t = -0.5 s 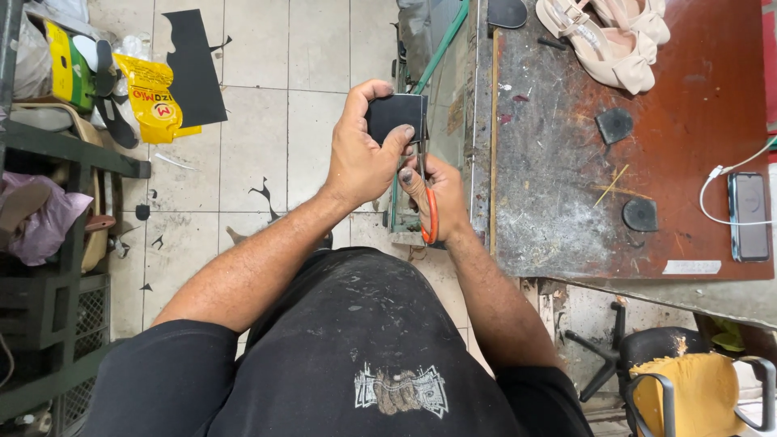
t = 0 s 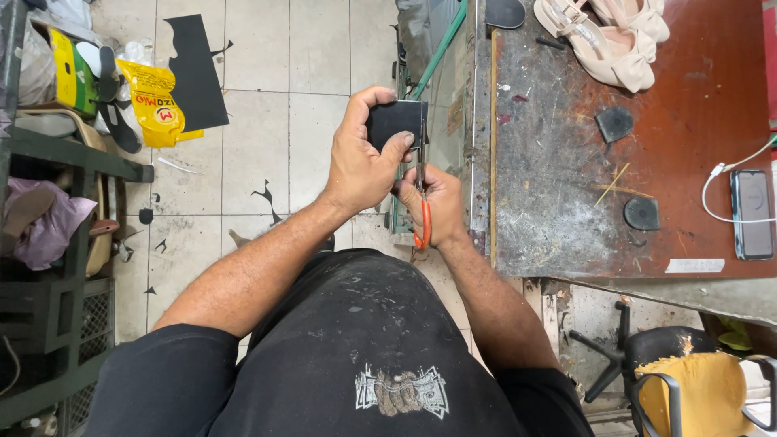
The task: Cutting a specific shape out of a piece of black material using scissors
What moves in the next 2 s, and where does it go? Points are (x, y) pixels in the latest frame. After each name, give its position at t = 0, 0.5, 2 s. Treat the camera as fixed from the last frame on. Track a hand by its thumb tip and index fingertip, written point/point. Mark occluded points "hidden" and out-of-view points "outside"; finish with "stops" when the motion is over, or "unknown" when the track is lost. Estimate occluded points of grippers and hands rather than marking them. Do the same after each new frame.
small black material piece: (395, 124) (397, 132) (405, 147)
left hand: (404, 134)/(393, 95) (408, 145)/(396, 107) (412, 160)/(406, 125)

